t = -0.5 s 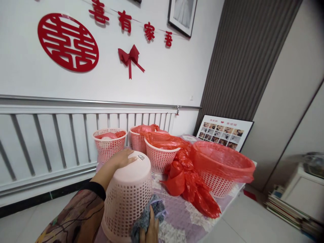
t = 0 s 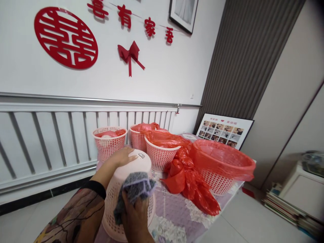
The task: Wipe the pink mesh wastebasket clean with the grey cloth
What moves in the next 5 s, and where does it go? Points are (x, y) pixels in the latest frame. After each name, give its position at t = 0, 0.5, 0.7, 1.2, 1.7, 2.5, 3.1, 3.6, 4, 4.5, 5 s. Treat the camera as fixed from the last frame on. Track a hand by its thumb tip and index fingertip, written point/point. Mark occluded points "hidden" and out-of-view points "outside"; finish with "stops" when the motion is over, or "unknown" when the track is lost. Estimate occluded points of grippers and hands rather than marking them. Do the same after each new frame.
grey cloth: (134, 192) (136, 212) (139, 184) (151, 216) (149, 195) (156, 217) (153, 193) (152, 192) (153, 195) (148, 200) (152, 216)
right hand: (128, 209)/(122, 191) (138, 232)/(127, 212) (136, 205)/(136, 179) (150, 227)/(153, 204) (146, 212)/(150, 188) (153, 221)/(158, 206) (151, 197)/(154, 183) (150, 199)/(151, 181) (149, 203)/(153, 183) (145, 213)/(148, 190) (147, 227)/(151, 202)

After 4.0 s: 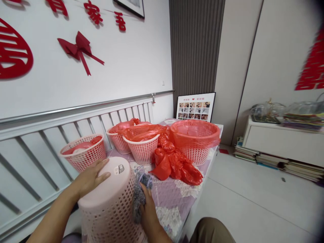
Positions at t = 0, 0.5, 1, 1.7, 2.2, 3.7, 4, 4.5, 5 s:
grey cloth: (141, 192) (136, 200) (146, 211) (130, 186) hidden (144, 218) (127, 198) (146, 213) (133, 183)
right hand: (138, 202)/(138, 181) (135, 214)/(134, 189) (144, 223)/(143, 198) (128, 200)/(127, 176) unknown

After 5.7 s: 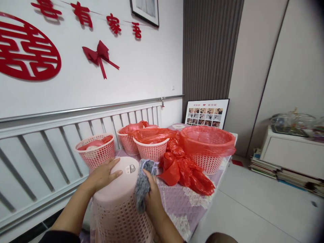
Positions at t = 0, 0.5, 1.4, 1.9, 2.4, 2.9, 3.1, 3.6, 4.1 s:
grey cloth: (145, 181) (147, 196) (151, 220) (128, 205) (151, 228) (144, 200) (148, 214) (135, 177) (152, 202)
left hand: (121, 170)/(119, 159) (122, 170)/(120, 159) (121, 170)/(119, 159) (121, 171)/(119, 159) (121, 171)/(120, 160) (124, 167)/(122, 157) (126, 162)/(120, 153) (129, 165)/(126, 157) (131, 165)/(126, 157)

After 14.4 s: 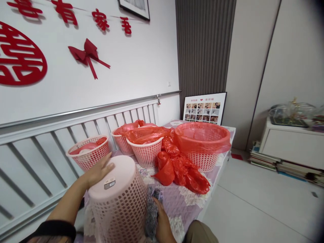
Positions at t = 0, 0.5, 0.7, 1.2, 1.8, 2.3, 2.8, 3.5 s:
unlined pink mesh wastebasket: (118, 201) (122, 195) (121, 194) (121, 195) (121, 196) (120, 197) stops
grey cloth: hidden (138, 176) (140, 180) (146, 187) (152, 207) (128, 194) (151, 206) (151, 214)

